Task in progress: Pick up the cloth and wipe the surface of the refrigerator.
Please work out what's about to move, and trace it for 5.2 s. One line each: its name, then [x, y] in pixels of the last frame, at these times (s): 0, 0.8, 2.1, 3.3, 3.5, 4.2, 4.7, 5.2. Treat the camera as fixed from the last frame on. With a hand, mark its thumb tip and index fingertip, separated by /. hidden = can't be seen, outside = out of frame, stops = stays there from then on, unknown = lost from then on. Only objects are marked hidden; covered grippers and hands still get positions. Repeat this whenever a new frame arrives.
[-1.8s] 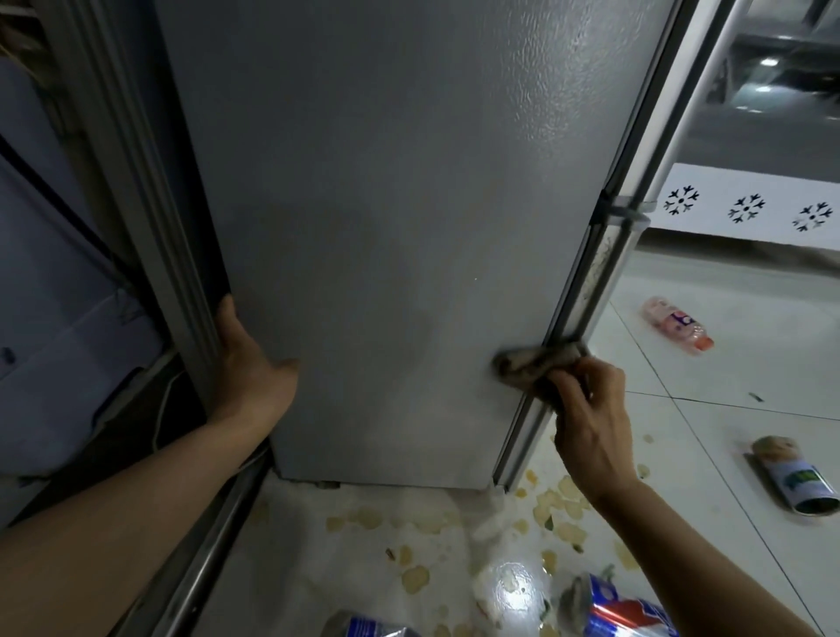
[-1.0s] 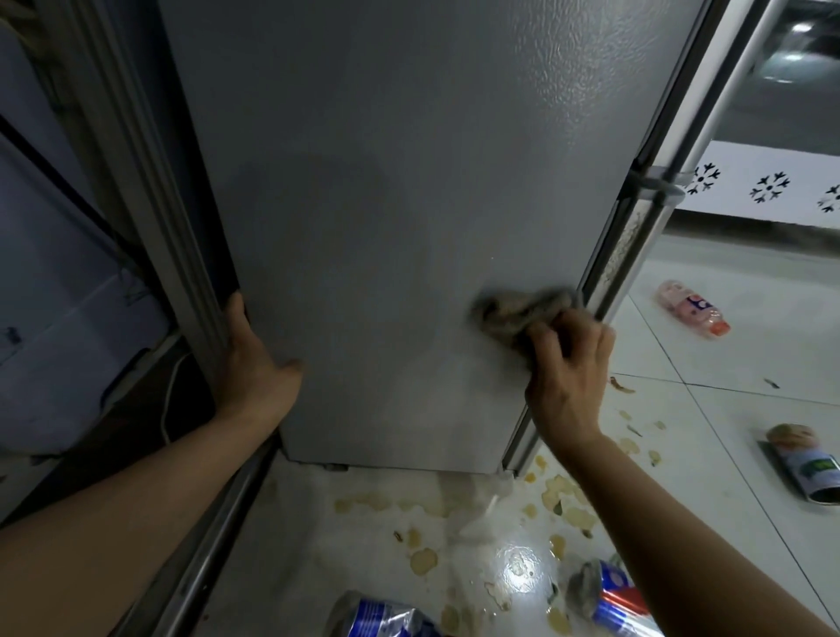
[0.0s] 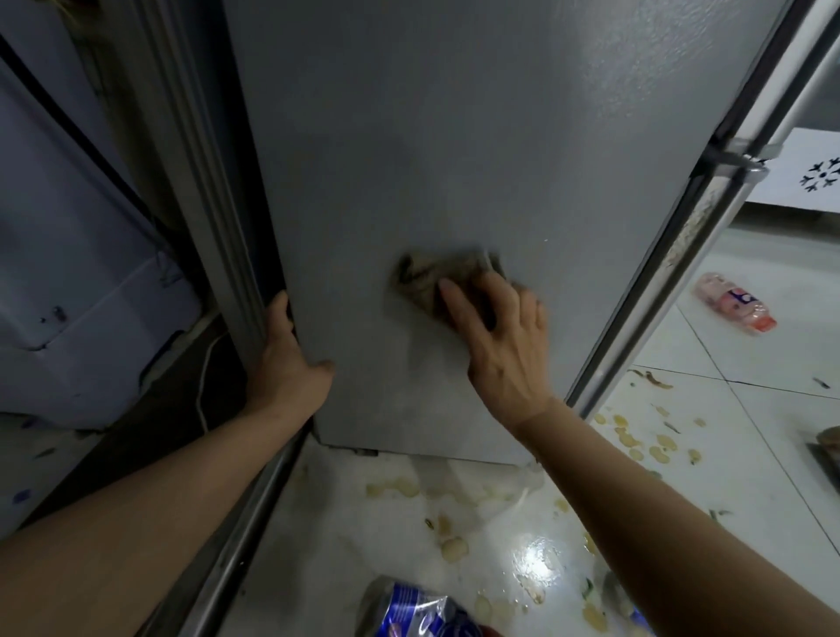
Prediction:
gray-brown cleaning cloth: [446, 284] [345, 364] [356, 352] [486, 402] [496, 427] [550, 385] [517, 466] [482, 451]
left hand: [335, 353]/[294, 283] [313, 390]/[282, 318] [307, 416]/[305, 360] [350, 409]/[309, 349] [348, 417]/[307, 351] [352, 424]/[309, 357] [351, 435]/[303, 366] [345, 435]/[308, 371]
right hand: [484, 312]/[456, 275] [360, 390]/[334, 366] [380, 367]/[349, 343] [516, 429]/[481, 405] [525, 444]/[496, 428] [575, 395]/[570, 382] [534, 487]/[526, 468] [513, 468]/[486, 451]

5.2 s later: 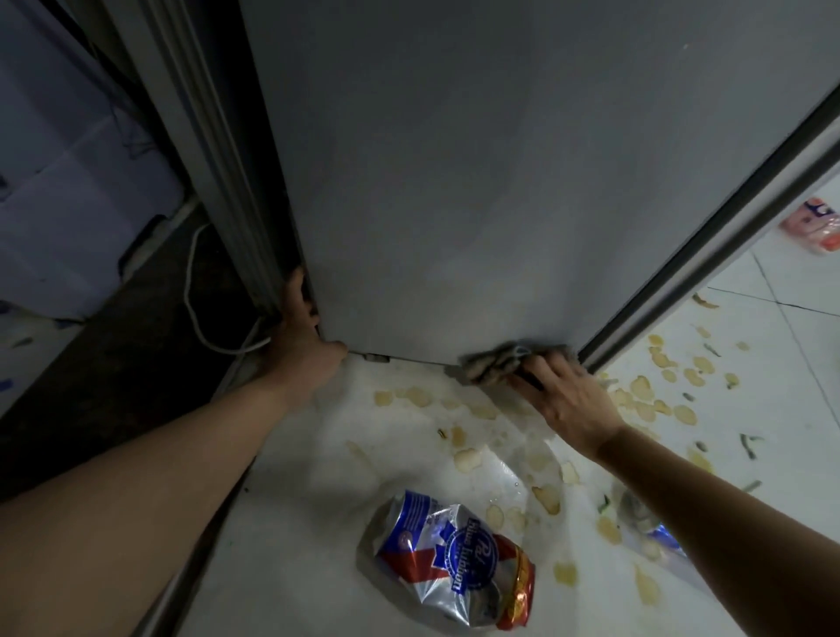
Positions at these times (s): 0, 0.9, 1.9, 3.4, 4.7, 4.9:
gray-brown cleaning cloth: [505, 364] [391, 309] [384, 335] [601, 370] [586, 383] [576, 373]
left hand: [352, 339]/[307, 263] [327, 350]/[320, 288] [286, 356]/[293, 309] [358, 337]/[318, 280] [542, 330]/[624, 312] [555, 322]/[603, 306]
right hand: [540, 384]/[510, 364] [412, 328]/[390, 297] [358, 372]/[315, 351] [569, 399]/[541, 376] [578, 385]/[613, 341] [560, 368]/[612, 347]

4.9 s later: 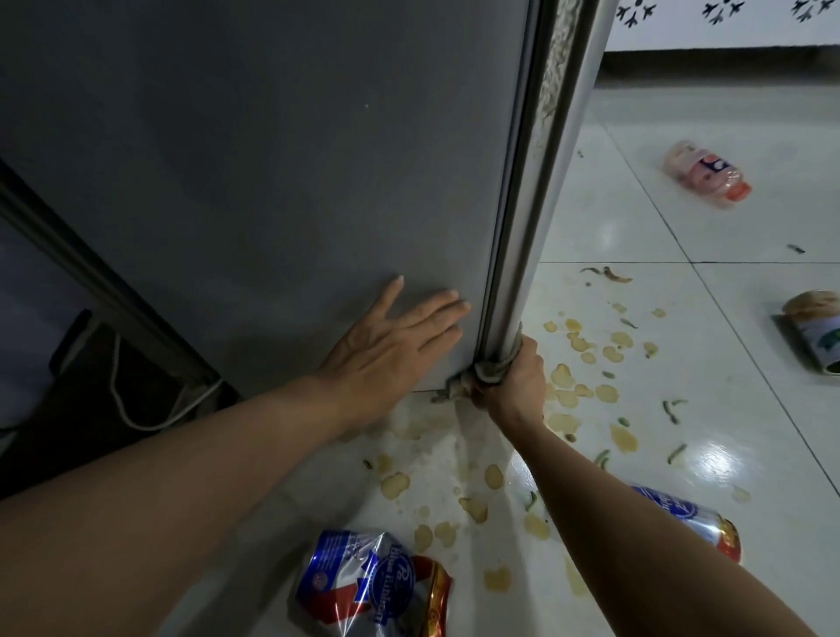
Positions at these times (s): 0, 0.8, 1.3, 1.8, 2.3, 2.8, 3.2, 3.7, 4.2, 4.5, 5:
gray-brown cleaning cloth: [480, 378] [503, 300] [553, 128] [558, 18] outside outside hidden hidden hidden hidden hidden
left hand: [404, 345]/[457, 318] [411, 288]/[471, 242] [405, 186]/[492, 99] unknown
right hand: [462, 378]/[511, 346] [506, 292]/[532, 281] [559, 106]/[595, 87] outside outside unknown

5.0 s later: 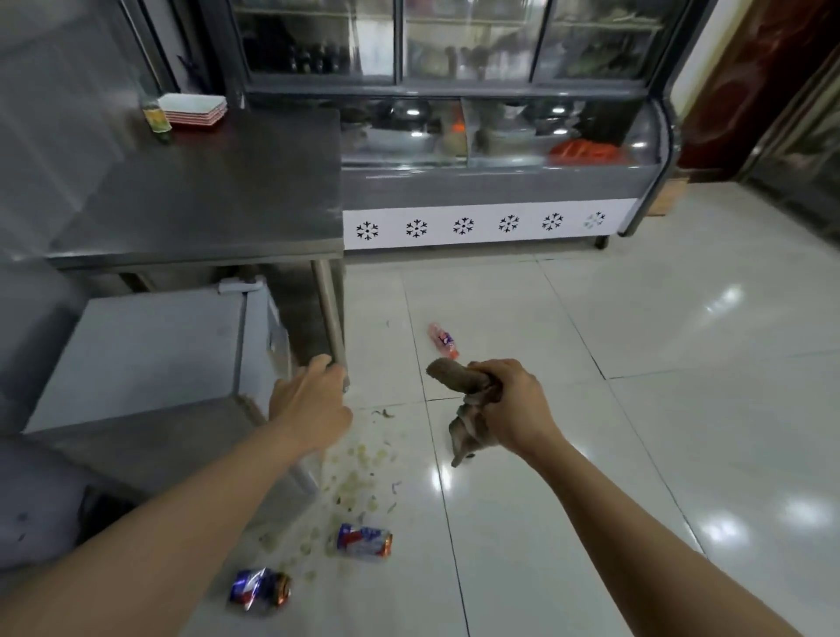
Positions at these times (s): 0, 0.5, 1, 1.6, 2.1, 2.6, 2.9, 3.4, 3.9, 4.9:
gray-brown cleaning cloth: [469, 405] [426, 306] [366, 285] [268, 339] [246, 391] [258, 337] [260, 306] [257, 328] [267, 326] [263, 288]
left hand: [341, 403]/[346, 376] [340, 331]/[328, 313] [306, 330]/[275, 321] [269, 393]/[234, 384] [259, 413]/[214, 402] [278, 386]/[249, 370] [279, 386]/[253, 374] [267, 380]/[251, 379] [263, 372]/[250, 380] [269, 369]/[249, 378]
right hand: [486, 397]/[466, 369] [439, 300]/[417, 287] [374, 273]/[357, 273] [278, 338]/[251, 330] [262, 389]/[248, 386] [273, 332]/[259, 332] [277, 310]/[260, 301] [273, 334]/[256, 321] [270, 328]/[257, 317] [271, 310]/[267, 289]

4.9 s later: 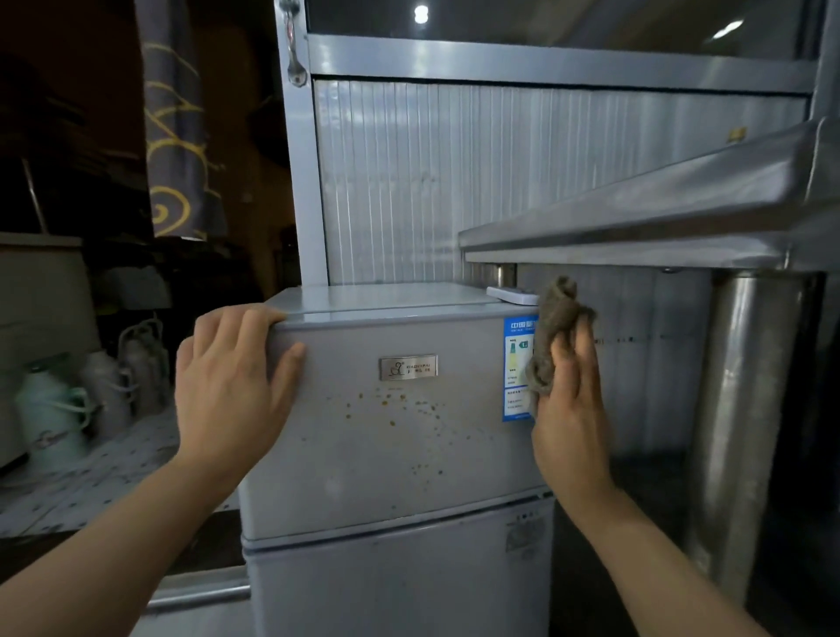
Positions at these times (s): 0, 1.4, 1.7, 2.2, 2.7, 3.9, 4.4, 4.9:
gray-brown cleaning cloth: [553, 334] [403, 423] [353, 370] [303, 364] [264, 349] [388, 414] [479, 407] [529, 426]
left hand: [297, 342]/[275, 322] [247, 432]/[213, 358] [233, 452]/[220, 372] [225, 493]/[225, 427] [194, 546]/[189, 483] [281, 494]/[237, 460] [281, 498]/[237, 468] [281, 498]/[241, 472]
right hand: [538, 391]/[556, 338] [408, 455]/[366, 415] [332, 398]/[308, 343] [283, 390]/[253, 340] [226, 377]/[215, 358] [414, 440]/[376, 396] [484, 439]/[492, 379] [533, 413]/[577, 373]

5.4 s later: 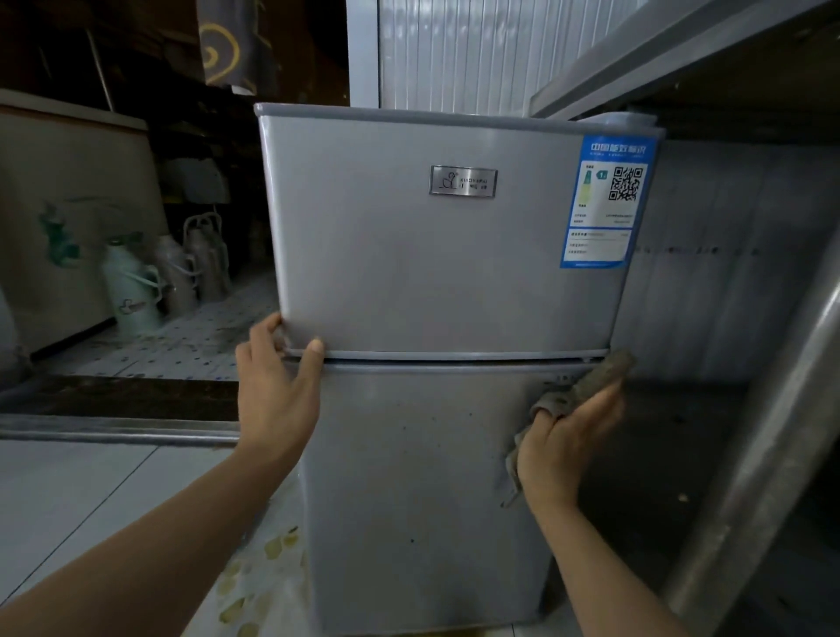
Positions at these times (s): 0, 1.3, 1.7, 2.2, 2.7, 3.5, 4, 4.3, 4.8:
gray-brown cleaning cloth: [562, 407] [444, 371] [427, 373] [339, 367] [336, 437] [361, 467] [420, 487] [442, 438] [496, 406]
left hand: [315, 338]/[285, 311] [316, 386]/[290, 332] [319, 383]/[290, 330] [289, 452]/[266, 362] [242, 487]/[226, 412] [300, 468]/[290, 422] [329, 431]/[293, 429] stops
right hand: [552, 398]/[619, 373] [454, 388]/[450, 345] [416, 391]/[423, 342] [337, 390]/[308, 338] [304, 464]/[286, 436] [387, 486]/[331, 460] [453, 513]/[398, 485] [467, 445]/[430, 418] [518, 411]/[486, 382]

